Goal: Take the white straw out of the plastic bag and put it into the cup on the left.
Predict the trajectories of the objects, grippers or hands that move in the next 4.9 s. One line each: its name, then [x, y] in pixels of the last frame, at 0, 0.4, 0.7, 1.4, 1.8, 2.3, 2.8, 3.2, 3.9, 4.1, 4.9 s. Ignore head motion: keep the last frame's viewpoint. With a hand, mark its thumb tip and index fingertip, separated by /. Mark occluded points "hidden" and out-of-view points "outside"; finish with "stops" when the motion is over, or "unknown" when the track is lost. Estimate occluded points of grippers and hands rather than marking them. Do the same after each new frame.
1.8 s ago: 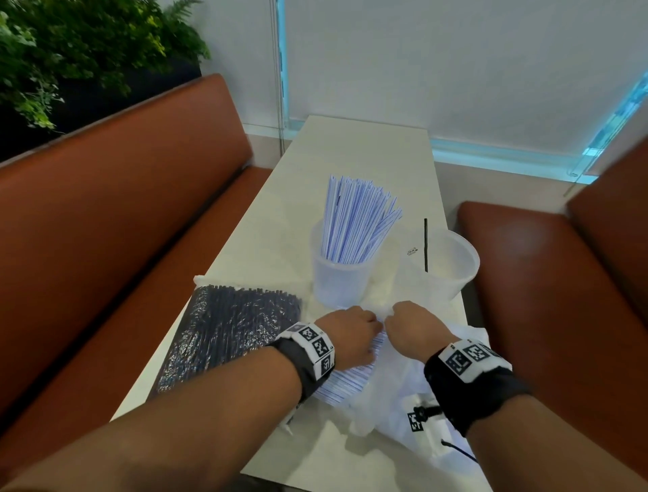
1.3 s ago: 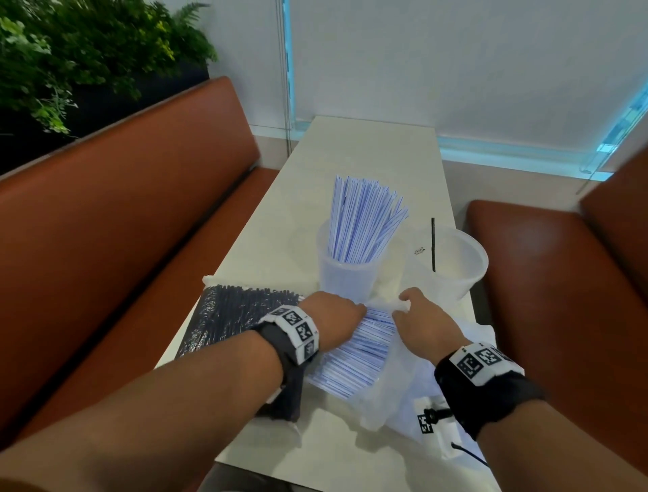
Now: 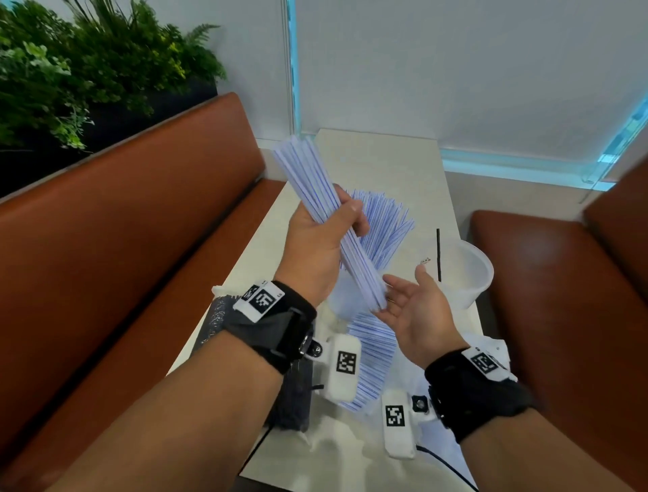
bunch of blue-striped white straws: [332, 221] [342, 221] [341, 219] [323, 201] hidden hidden hidden hidden hidden hidden hidden
left hand: [358, 209]/[352, 209] [363, 212]/[354, 211] [361, 205]/[353, 199] [335, 198]/[330, 201] [396, 226]/[343, 168] [394, 216]/[375, 165] [392, 221]/[368, 187] [364, 190]/[336, 156] [385, 368]/[384, 350] [388, 367]/[387, 352] [296, 318]/[298, 313]
right hand: [415, 266]/[380, 280] [386, 259]/[363, 271] [355, 289]/[368, 301] [358, 283]/[367, 287] [358, 284]/[362, 284] [366, 289]/[361, 277] [358, 283]/[362, 278] [360, 284]/[361, 277] [410, 341]/[409, 350] [411, 337]/[410, 346] [402, 321]/[403, 323]

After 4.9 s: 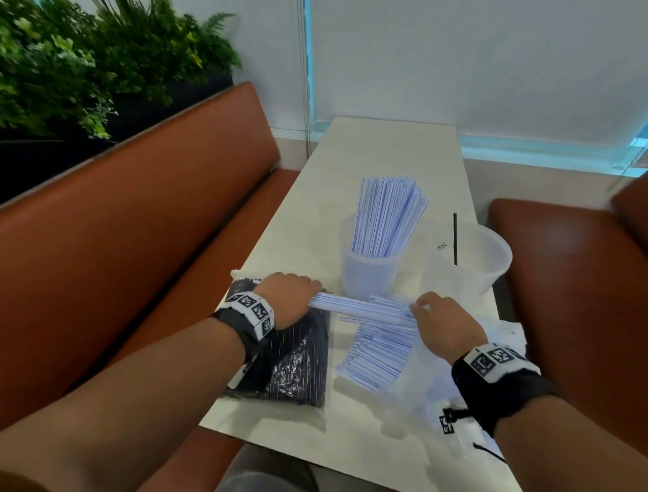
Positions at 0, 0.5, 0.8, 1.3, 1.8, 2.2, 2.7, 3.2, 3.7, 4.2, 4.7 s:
bunch of blue-striped white straws: [342, 306] [362, 287] [378, 262] [362, 213] [363, 201] [342, 145] [358, 204] hidden hidden hidden hidden
left hand: [312, 300]/[314, 296] [346, 293]/[347, 280] [380, 271]/[377, 268] [391, 206]/[383, 203] [383, 197]/[375, 190] [352, 129]/[345, 130] [364, 208]/[359, 208] [339, 210]/[323, 197] [406, 340]/[402, 319] [410, 341]/[406, 324] [323, 297]/[331, 288]
right hand: [417, 304]/[417, 307] [432, 248]/[408, 261] [446, 255]/[418, 269] [429, 259]/[395, 267] [371, 268]/[385, 278] [376, 266]/[383, 247] [369, 265]/[381, 269] [389, 265]/[392, 262] [422, 313]/[429, 319] [424, 312]/[430, 322] [423, 299]/[427, 288]

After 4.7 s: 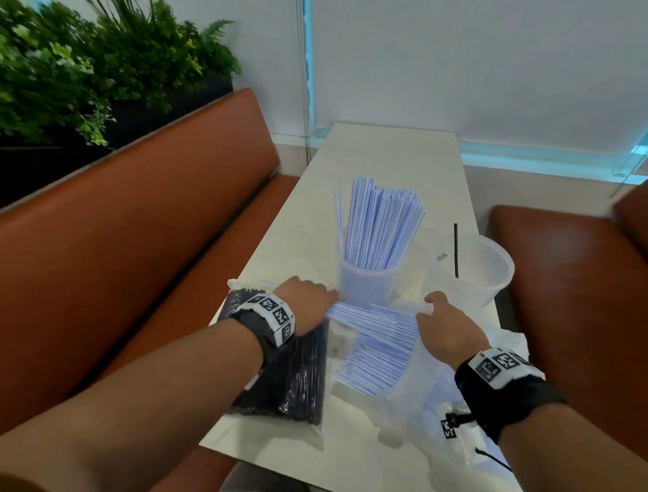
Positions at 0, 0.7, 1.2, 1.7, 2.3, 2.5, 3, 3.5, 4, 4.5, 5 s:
bunch of blue-striped white straws: [346, 313] [360, 298] [353, 298] [379, 234] [372, 218] [352, 207] [337, 196] [362, 218] hidden hidden hidden
left hand: [321, 309]/[329, 299] [330, 300]/[333, 291] [381, 301]/[385, 291] [400, 226]/[392, 217] [389, 204]/[379, 197] [356, 185]/[352, 181] [348, 193]/[343, 192] [373, 239]/[362, 226] [351, 239]/[329, 225] [398, 381]/[405, 366] [390, 350]/[399, 342]
right hand: [423, 311]/[427, 300] [437, 264]/[429, 270] [424, 268]/[402, 284] [435, 271]/[392, 281] [375, 281]/[384, 293] [367, 286]/[382, 281] [367, 276]/[375, 278] [366, 277]/[375, 278] [405, 313]/[426, 314] [428, 343]/[433, 353] [426, 336]/[429, 335]

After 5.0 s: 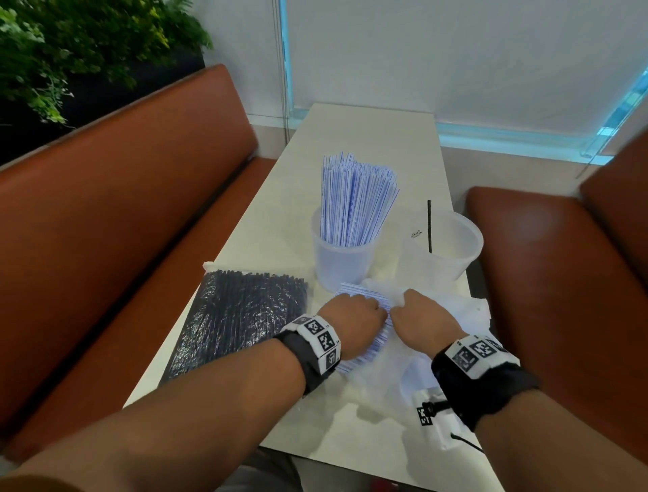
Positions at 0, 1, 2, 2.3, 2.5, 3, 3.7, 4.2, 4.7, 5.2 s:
bunch of blue-striped white straws: hidden [327, 281] [345, 209] [345, 201] [348, 194] [315, 170] hidden hidden hidden hidden
left hand: [366, 325]/[374, 317] [325, 285]/[326, 274] [361, 192]/[354, 191] [366, 200]/[359, 196] [361, 185]/[359, 180] [327, 167]/[326, 172] [339, 216]/[309, 193] [376, 330]/[378, 314] [382, 334]/[385, 322] [290, 296]/[299, 285]
right hand: [400, 310]/[403, 309] [394, 253]/[374, 268] [391, 252]/[368, 262] [346, 268]/[360, 275] [346, 259]/[360, 269] [347, 258]/[352, 258] [356, 254]/[353, 248] [398, 318]/[409, 320] [400, 307]/[408, 311] [407, 300]/[395, 297]

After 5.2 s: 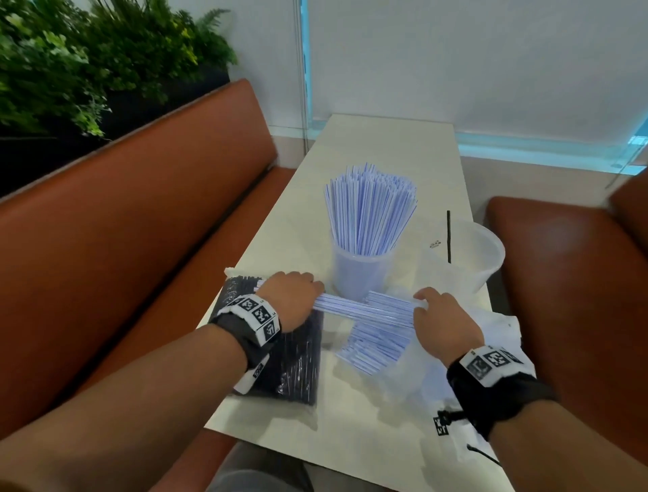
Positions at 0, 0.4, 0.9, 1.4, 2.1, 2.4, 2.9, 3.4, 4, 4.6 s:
bunch of blue-striped white straws: [339, 306] [336, 295] [370, 260] [357, 221] [361, 220] [318, 166] [344, 194] hidden hidden hidden
left hand: [308, 302]/[317, 292] [316, 300]/[323, 289] [371, 270]/[369, 266] [378, 210]/[370, 208] [377, 203]/[366, 192] [326, 151]/[317, 148] [357, 202]/[350, 204] [384, 186]/[367, 161] [391, 178]/[377, 180] [362, 222]/[361, 228]
right hand: [425, 310]/[413, 307] [403, 265]/[385, 276] [435, 251]/[410, 262] [423, 259]/[393, 266] [371, 281]/[386, 292] [372, 276]/[381, 250] [367, 259]/[379, 266] [368, 260]/[379, 264] [367, 260]/[378, 263] [396, 309]/[435, 312]

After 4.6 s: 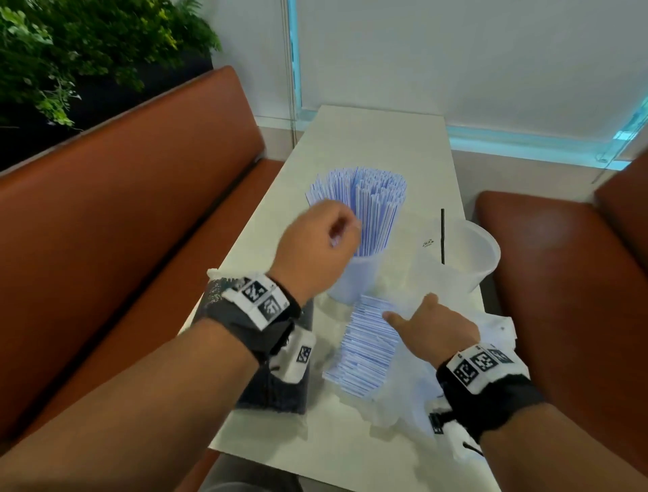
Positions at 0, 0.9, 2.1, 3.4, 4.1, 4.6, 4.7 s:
bunch of blue-striped white straws: hidden hidden [354, 293] [359, 222] [314, 159] [338, 203] hidden
left hand: [354, 223]/[352, 230] [384, 346]/[394, 329] [349, 296]/[358, 278] [384, 220]/[379, 213] [333, 151]/[329, 147] [356, 211]/[334, 187] [358, 197]/[316, 159]
right hand: [389, 312]/[428, 314] [403, 315]/[412, 292] [442, 258]/[418, 260] [356, 291]/[374, 302] [356, 258]/[365, 266] stops

